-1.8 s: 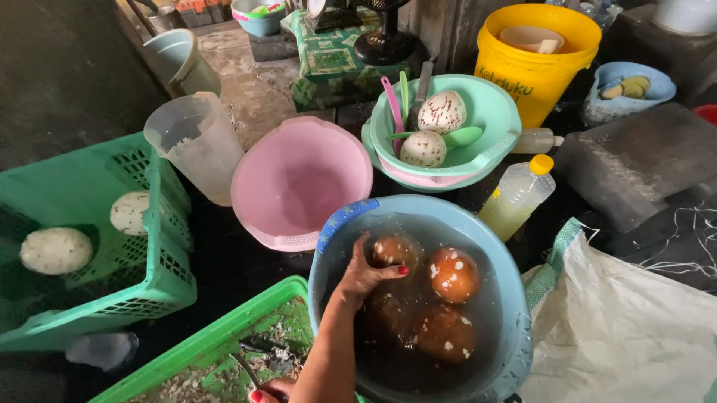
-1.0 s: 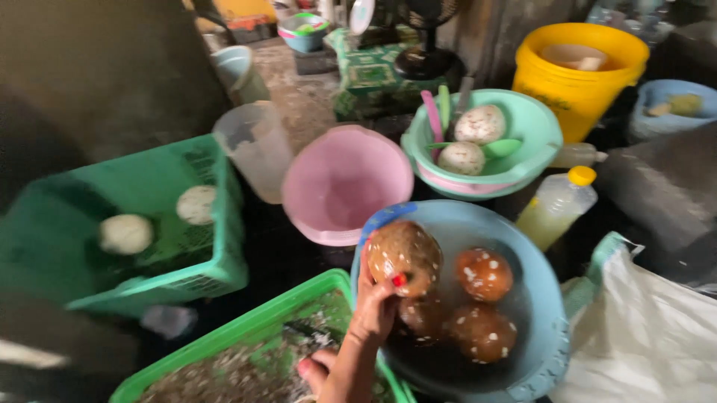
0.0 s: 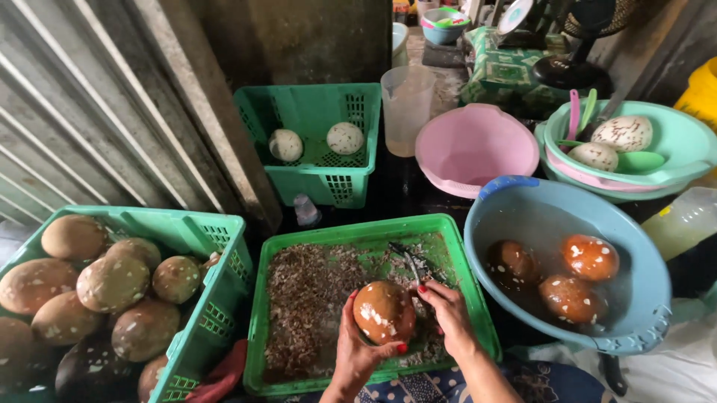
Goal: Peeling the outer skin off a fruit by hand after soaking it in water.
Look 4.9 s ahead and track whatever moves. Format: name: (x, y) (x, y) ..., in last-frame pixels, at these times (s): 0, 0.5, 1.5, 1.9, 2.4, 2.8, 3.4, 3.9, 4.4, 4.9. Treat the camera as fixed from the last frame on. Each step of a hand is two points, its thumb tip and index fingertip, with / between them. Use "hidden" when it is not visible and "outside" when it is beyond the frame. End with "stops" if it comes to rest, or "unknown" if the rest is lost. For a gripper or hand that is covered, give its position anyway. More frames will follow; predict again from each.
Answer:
brown-skinned coconut: (383, 312) (355, 306) (302, 344) (306, 349) (302, 345) (294, 345) (305, 343) (303, 346) (303, 348) (304, 334)
metal hand peeler: (414, 272) (372, 261) (305, 290) (298, 299) (285, 305) (281, 326) (285, 292) (292, 304) (287, 318) (283, 290)
left hand: (407, 346)/(352, 291) (387, 333)/(331, 278) (343, 357)/(280, 323) (342, 357)/(282, 328) (336, 351)/(274, 326) (322, 346)/(281, 324) (333, 358)/(279, 322) (332, 354)/(278, 323) (334, 349)/(275, 324) (326, 349)/(287, 319)
right hand: (419, 291)/(410, 290) (381, 277)/(372, 274) (317, 299)/(308, 302) (308, 315)/(301, 315) (298, 323)/(299, 321) (300, 342)/(296, 338) (301, 311)/(289, 311) (299, 316)/(298, 318) (291, 326)/(299, 327) (291, 307)/(286, 302)

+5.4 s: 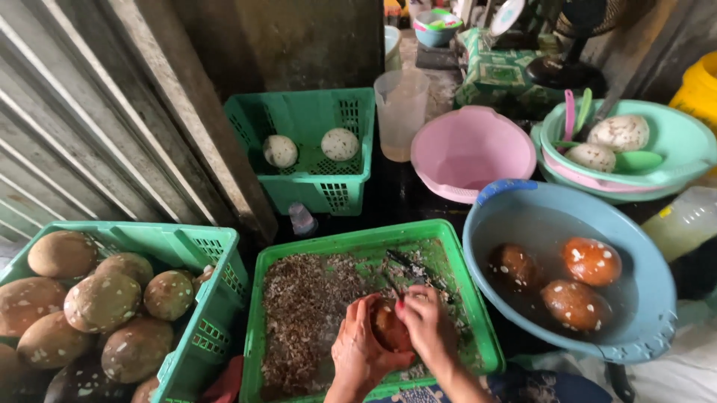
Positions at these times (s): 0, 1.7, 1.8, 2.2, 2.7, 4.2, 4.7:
brown-skinned coconut: (388, 325) (368, 308) (371, 305) (370, 307) (395, 320) (386, 329) (388, 326)
left hand: (409, 358)/(376, 295) (365, 302)/(360, 293) (365, 302)/(360, 289) (359, 306)/(359, 291) (351, 310)/(350, 295) (403, 366)/(374, 298) (399, 353)/(381, 300)

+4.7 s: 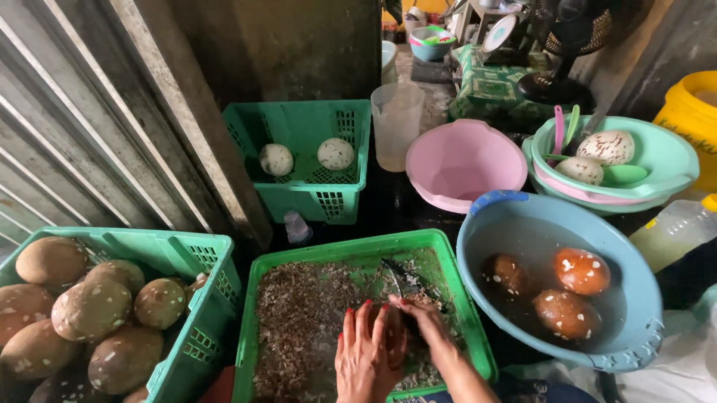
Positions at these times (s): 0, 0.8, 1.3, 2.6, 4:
metal hand peeler: (397, 284) (394, 289) (399, 295) (375, 315) (393, 289)
left hand: (400, 359)/(383, 307) (400, 371)/(377, 305) (406, 365)/(375, 294) (400, 356)/(377, 314) (402, 370)/(379, 304)
right hand: (402, 304)/(390, 298) (398, 301)/(386, 306) (399, 315)/(394, 303) (380, 328)/(386, 338) (398, 308)/(397, 306)

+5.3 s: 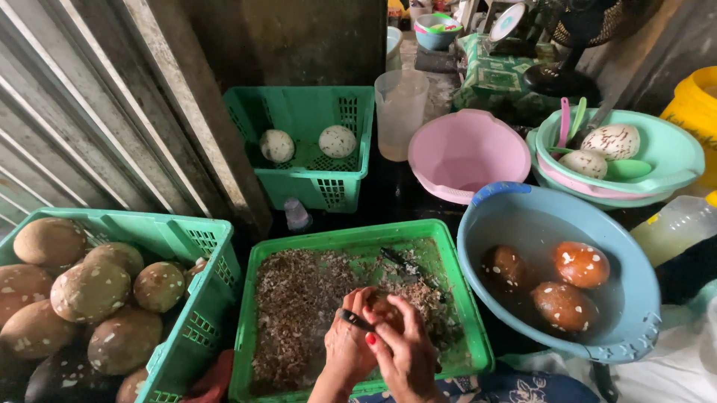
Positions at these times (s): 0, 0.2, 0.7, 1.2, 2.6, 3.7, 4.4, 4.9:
metal hand peeler: (357, 321) (396, 276) (399, 274) (393, 279) (361, 314) (393, 280) (393, 271) (399, 270)
left hand: (381, 330)/(373, 289) (396, 356)/(371, 291) (394, 351)/(378, 286) (400, 355)/(374, 293) (392, 337)/(378, 288) (399, 357)/(376, 290) stops
right hand: (369, 333)/(368, 313) (401, 290)/(391, 284) (398, 290)/(389, 286) (396, 295)/(392, 299) (378, 331)/(374, 306) (397, 295)/(390, 287) (397, 282)/(386, 280) (398, 282)/(387, 281)

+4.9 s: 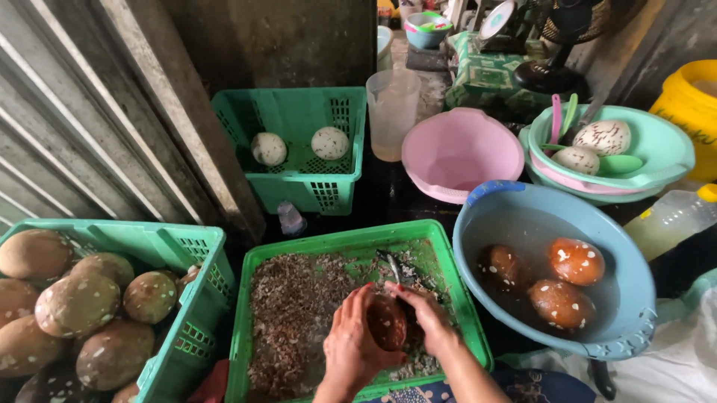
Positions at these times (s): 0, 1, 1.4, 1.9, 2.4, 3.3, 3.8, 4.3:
metal hand peeler: (395, 272) (369, 311) (362, 316) (369, 313) (392, 272) (404, 279) (392, 276) (368, 302)
left hand: (401, 357)/(367, 286) (387, 333)/(375, 291) (384, 328)/(378, 293) (385, 334)/(372, 290) (401, 356)/(372, 291) (399, 356)/(372, 292) (397, 352)/(370, 292) (393, 339)/(371, 289)
right hand: (394, 284)/(384, 283) (378, 326)/(375, 305) (377, 332)/(374, 308) (384, 327)/(380, 305) (396, 293)/(388, 283) (407, 296)/(394, 289) (394, 287)/(384, 299) (376, 315)/(378, 303)

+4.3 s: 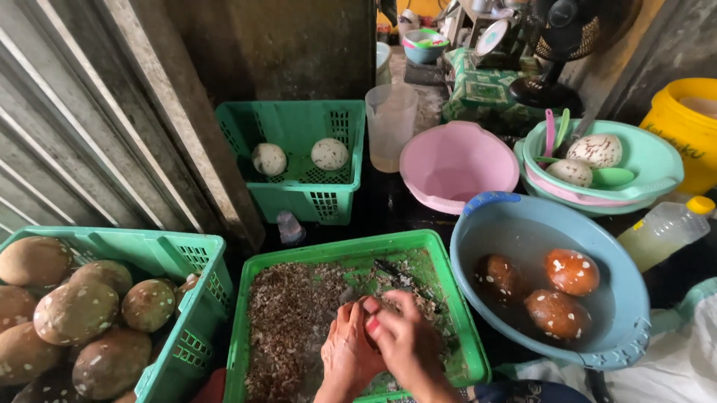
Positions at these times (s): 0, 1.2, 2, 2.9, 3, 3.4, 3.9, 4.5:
metal hand peeler: (365, 312) (390, 278) (395, 278) (384, 275) (384, 299) (394, 288) (358, 320) (364, 319)
left hand: (390, 349)/(368, 299) (403, 365)/(370, 303) (398, 365)/(369, 303) (393, 360)/(367, 301) (391, 362)/(376, 302) (392, 365)/(367, 297) (383, 345)/(370, 301) (386, 346)/(371, 312)
right hand: (373, 325)/(375, 312) (394, 294)/(382, 289) (394, 294)/(382, 293) (386, 289)/(378, 286) (380, 314)/(382, 316) (395, 301)/(386, 297) (371, 335)/(370, 322) (371, 330)/(371, 310)

